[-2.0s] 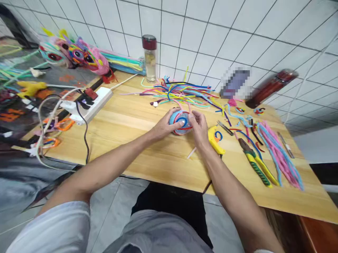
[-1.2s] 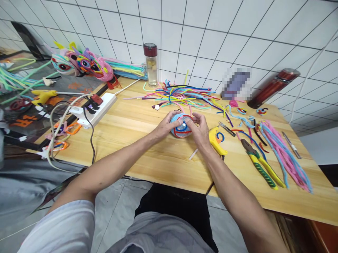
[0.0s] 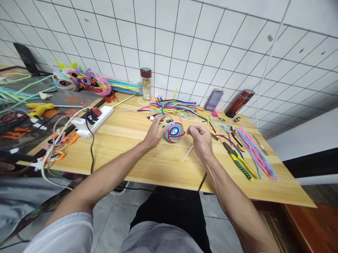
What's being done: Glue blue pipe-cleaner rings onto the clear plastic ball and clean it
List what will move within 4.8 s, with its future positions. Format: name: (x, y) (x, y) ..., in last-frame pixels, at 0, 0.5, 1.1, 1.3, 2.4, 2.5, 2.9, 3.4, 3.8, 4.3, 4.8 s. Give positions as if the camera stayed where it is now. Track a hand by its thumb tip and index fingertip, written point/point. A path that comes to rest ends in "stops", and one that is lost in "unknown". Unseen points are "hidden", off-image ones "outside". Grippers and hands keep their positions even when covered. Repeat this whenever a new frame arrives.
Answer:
yellow hot glue gun: (203, 142) (203, 142) (203, 142) (203, 142) (203, 142) (203, 142) (203, 142) (201, 139) (201, 142) (198, 142) (128, 126)
left hand: (168, 127)/(166, 116) (176, 133)/(174, 134) (176, 129)/(173, 135) (182, 129)/(176, 135) (186, 132)/(187, 132) (185, 132)/(186, 134) (186, 132)/(186, 134) (186, 133)/(182, 118) (183, 130)/(176, 114) (164, 101)/(158, 90) (49, 116)/(51, 102)
right hand: (190, 127)/(190, 129) (177, 141)/(174, 129) (172, 147)/(174, 127) (174, 148)/(177, 128) (194, 150)/(189, 129) (193, 151)/(188, 130) (185, 154)/(188, 129) (198, 135)/(201, 124) (201, 148)/(204, 143) (199, 149)/(202, 134) (131, 132)/(131, 121)

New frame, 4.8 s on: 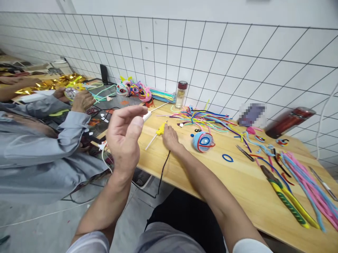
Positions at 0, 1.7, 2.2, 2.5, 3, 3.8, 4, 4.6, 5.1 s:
yellow hot glue gun: (162, 129) (171, 124) stops
right hand: (163, 134)/(164, 125) (222, 154)/(223, 145) (221, 156)/(221, 146) (219, 157)/(219, 147) (225, 154)/(222, 146) (234, 159)/(236, 143) (235, 158)/(236, 143) (236, 160)/(231, 144) (244, 158)/(230, 144)

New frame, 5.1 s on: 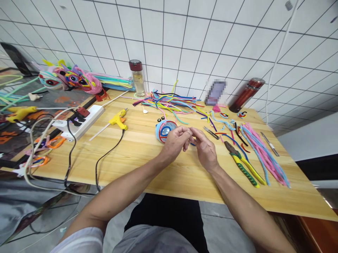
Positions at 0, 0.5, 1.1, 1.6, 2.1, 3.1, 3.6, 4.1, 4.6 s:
clear plastic ball with pipe-cleaner trim: (165, 131) (165, 131) (165, 131) (185, 131) (183, 131) stops
blue pipe-cleaner ring: (193, 143) (193, 143) (193, 143) (193, 143) (193, 143) (193, 143) (194, 141) (202, 137) (196, 130)
left hand: (194, 131)/(191, 137) (159, 112)/(157, 114) (159, 118)/(157, 119) (187, 140)/(182, 119) (188, 140)/(184, 120) (182, 125)/(184, 122) (188, 140)/(183, 122) (185, 138)/(184, 121) (178, 136)/(181, 122)
right hand: (202, 143)/(190, 129) (203, 135)/(197, 126) (204, 129)/(202, 128) (208, 127)/(204, 126) (187, 139)/(185, 127) (184, 141)/(182, 129) (195, 141)/(195, 139) (200, 138)/(204, 141) (195, 128)/(194, 129)

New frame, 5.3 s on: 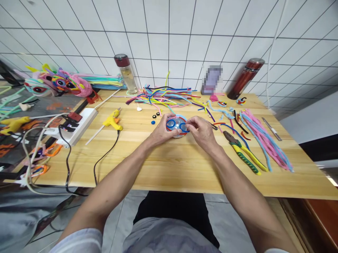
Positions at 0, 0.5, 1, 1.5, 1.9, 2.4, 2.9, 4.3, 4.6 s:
left hand: (181, 131)/(175, 116) (178, 126)/(173, 117) (178, 129)/(172, 116) (177, 128)/(172, 116) (177, 129)/(174, 115) (178, 128)/(175, 115) (177, 128)/(174, 116) (173, 126)/(173, 112) (175, 128)/(175, 112)

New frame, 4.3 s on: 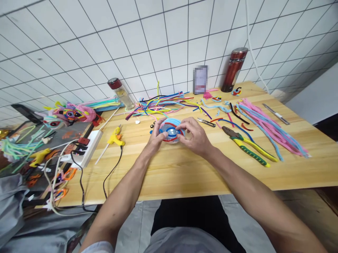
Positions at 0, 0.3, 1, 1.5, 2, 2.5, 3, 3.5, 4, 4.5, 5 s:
left hand: (166, 133)/(165, 119) (167, 134)/(167, 119) (168, 135)/(167, 118) (168, 134)/(168, 118) (168, 133)/(167, 119) (168, 133)/(167, 119) (169, 131)/(169, 119) (171, 133)/(167, 117) (173, 135)/(166, 115) (175, 132)/(166, 118) (170, 131)/(167, 124)

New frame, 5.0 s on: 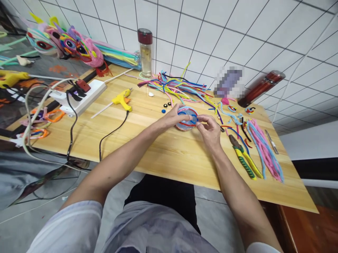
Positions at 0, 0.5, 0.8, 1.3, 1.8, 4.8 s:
left hand: (192, 118)/(187, 109) (191, 117)/(187, 109) (191, 117)/(185, 110) (192, 118)/(185, 109) (191, 120)/(186, 108) (185, 110)/(182, 105)

